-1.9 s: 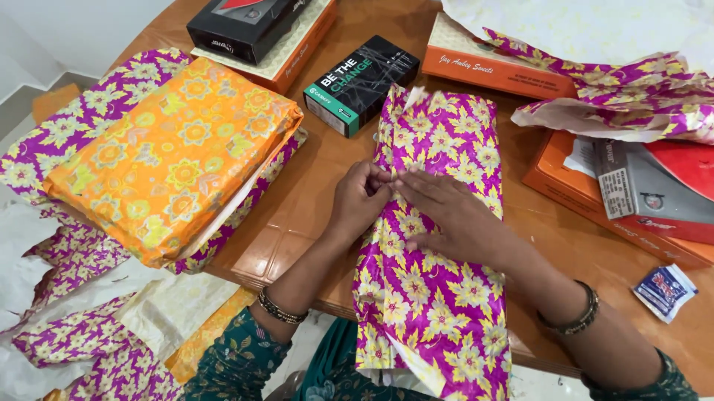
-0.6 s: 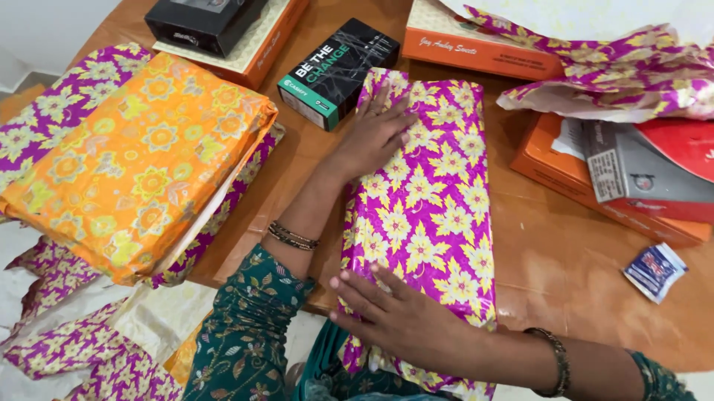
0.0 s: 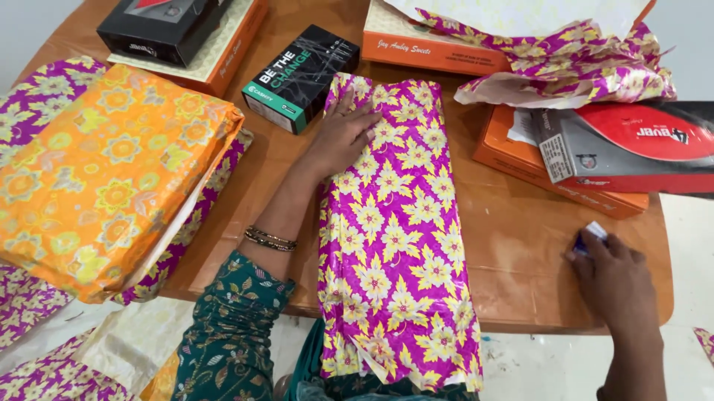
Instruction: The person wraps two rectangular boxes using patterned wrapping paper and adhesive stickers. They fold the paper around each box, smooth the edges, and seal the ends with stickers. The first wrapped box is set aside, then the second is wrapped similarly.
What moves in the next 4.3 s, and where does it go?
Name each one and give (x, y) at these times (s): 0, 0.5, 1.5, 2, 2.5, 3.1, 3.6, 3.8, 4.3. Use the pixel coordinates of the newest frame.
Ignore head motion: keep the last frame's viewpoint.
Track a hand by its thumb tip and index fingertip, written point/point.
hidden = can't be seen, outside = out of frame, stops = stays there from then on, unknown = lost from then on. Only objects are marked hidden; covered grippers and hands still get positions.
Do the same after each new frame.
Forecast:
small blue and white adhesive sachet: (590, 237) (497, 187) (393, 116) (389, 110) (388, 107) (377, 123) (364, 113) (382, 129) (384, 132)
left hand: (375, 135)/(381, 116) (363, 126)/(372, 102) (335, 118)/(335, 73) (336, 120)/(353, 82) (340, 121)/(353, 115) (349, 115)/(355, 102) (352, 130)/(353, 77) (353, 130)/(356, 88) (348, 134)/(359, 122)
right hand: (569, 255)/(586, 232) (515, 189)/(501, 161) (397, 122)/(385, 110) (389, 119)/(377, 104) (393, 118)/(378, 88) (374, 107)/(360, 97) (377, 113)/(362, 104) (400, 128)/(383, 124) (401, 130)/(389, 130)

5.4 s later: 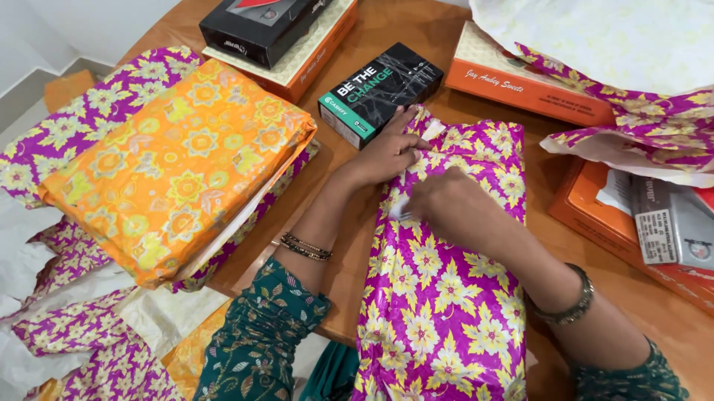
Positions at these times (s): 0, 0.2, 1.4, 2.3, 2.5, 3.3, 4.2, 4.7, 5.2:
small blue and white adhesive sachet: (400, 208) (392, 232) (421, 364) (607, 282) stops
left hand: (415, 157)/(430, 148) (416, 156)/(429, 147) (424, 154)/(432, 148) (424, 150)/(424, 140) (425, 148)/(424, 140) (425, 147)/(422, 135) (424, 147)/(407, 127) (425, 147)/(417, 143) (427, 147)/(419, 117)
right hand: (421, 218)/(404, 221) (415, 233)/(403, 233) (449, 368)/(431, 357) (490, 167)/(493, 165) (502, 144)/(507, 143) (491, 145)/(494, 154) (490, 145)/(501, 161) (492, 147)/(493, 148) (494, 146)/(509, 124)

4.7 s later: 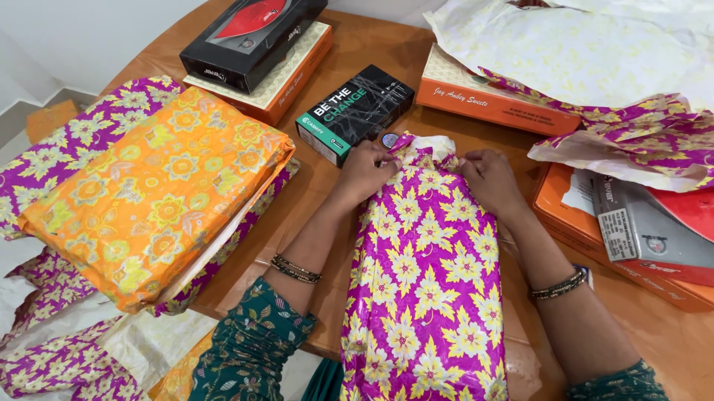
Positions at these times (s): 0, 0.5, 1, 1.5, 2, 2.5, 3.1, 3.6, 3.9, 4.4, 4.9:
box wrapped in purple floral paper: (424, 270) (424, 270) (428, 281) (432, 290) (431, 305) (428, 326) (409, 226) (438, 264) (448, 268) (443, 266) (436, 261)
left hand: (400, 165)/(392, 162) (401, 164)/(393, 137) (398, 170)/(403, 158) (399, 194)/(405, 190) (402, 197)/(398, 173) (359, 234)/(362, 229) (321, 274)/(322, 268) (391, 373)/(411, 380) outside/(445, 392) (436, 389)/(454, 294) (443, 390)/(448, 261)
right hand: (463, 162)/(465, 163) (464, 161)/(476, 140) (469, 178)/(458, 161) (472, 199)/(452, 192) (459, 225)/(447, 199) (439, 244)/(419, 233) (354, 301)/(338, 254) (432, 386)/(406, 362) (454, 398)/(435, 366) (452, 390)/(425, 304) (454, 267)/(431, 198)

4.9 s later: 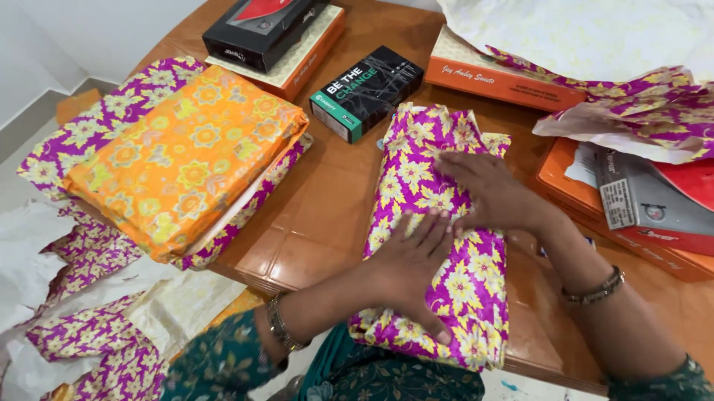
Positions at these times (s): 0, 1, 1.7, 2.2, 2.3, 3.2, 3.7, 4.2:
box wrapped in purple floral paper: (437, 228) (435, 237) (417, 225) (425, 235) stops
left hand: (440, 344)/(448, 227) (437, 346)/(472, 230) (454, 326)/(472, 222) (412, 172)/(390, 163) (394, 145)/(364, 160) (391, 147)/(372, 141) (395, 139)/(378, 134) (401, 145)/(385, 121)
right hand: (454, 236)/(434, 170) (467, 158)/(505, 134) (447, 148)/(459, 134) (448, 159)/(467, 132) (447, 155)/(468, 131) (463, 150)/(483, 137) (464, 158)/(476, 149) (450, 159)/(471, 147)

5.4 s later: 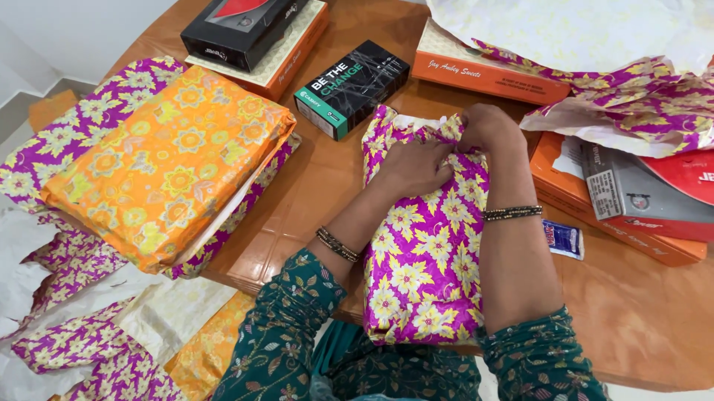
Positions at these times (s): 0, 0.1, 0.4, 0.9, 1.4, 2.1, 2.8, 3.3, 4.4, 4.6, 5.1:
box wrapped in purple floral paper: (426, 232) (426, 233) (422, 238) (423, 237) (423, 240) (424, 240) (425, 244) (430, 254) (436, 247) stops
left hand: (447, 167)/(446, 146) (447, 168)/(444, 149) (444, 168)/(433, 151) (371, 117)/(359, 126) (387, 137)/(379, 130) (394, 148)/(383, 131) (388, 132)/(395, 129) (428, 177)/(436, 159) (433, 173)/(432, 164) (432, 174)/(431, 166) (432, 190)/(434, 166)
right hand: (463, 151)/(466, 135) (463, 151)/(462, 139) (457, 147)/(450, 147) (451, 144)/(454, 140) (449, 147)/(454, 141) (452, 135)/(451, 119) (457, 150)/(448, 141) (463, 158)/(450, 156) (479, 350)/(477, 335) (460, 323)/(460, 307) (434, 347)/(428, 310)

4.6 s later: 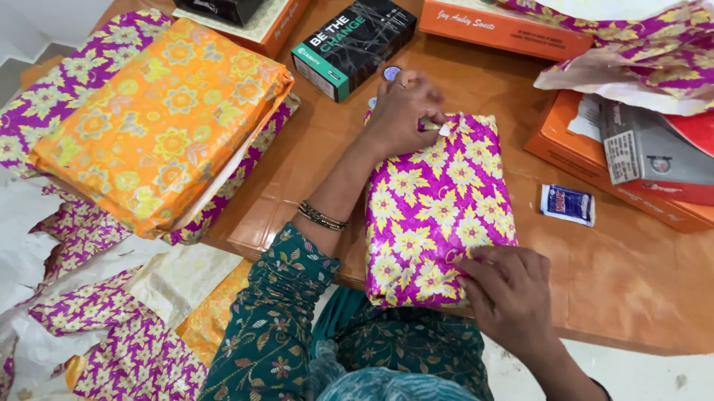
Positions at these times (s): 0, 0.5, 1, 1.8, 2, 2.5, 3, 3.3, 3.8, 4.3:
box wrapped in purple floral paper: (440, 209) (439, 210) (496, 157) (132, 70) (133, 80) (130, 90) (119, 91) stops
torn wrapping paper sheet with white back: (614, 11) (614, 11) (614, 11) (614, 11) (614, 11) (614, 11) (614, 11) (614, 11) outside (524, 8)
left hand: (435, 133)/(434, 125) (435, 150)/(437, 124) (297, 77)/(365, 93) (39, 133)/(29, 127) (40, 139)/(41, 142) (40, 150)/(37, 152) (9, 159)/outside (346, 146)/(336, 118) (434, 143)/(437, 116) (379, 76)/(376, 63)
right hand: (462, 284)/(461, 268) (434, 308)/(429, 272) (573, 231)/(614, 192) outside outside outside/(200, 6) (253, 12)/outside (368, 139)/(363, 122) (528, 35)/(554, 16) (437, 168)/(458, 144)

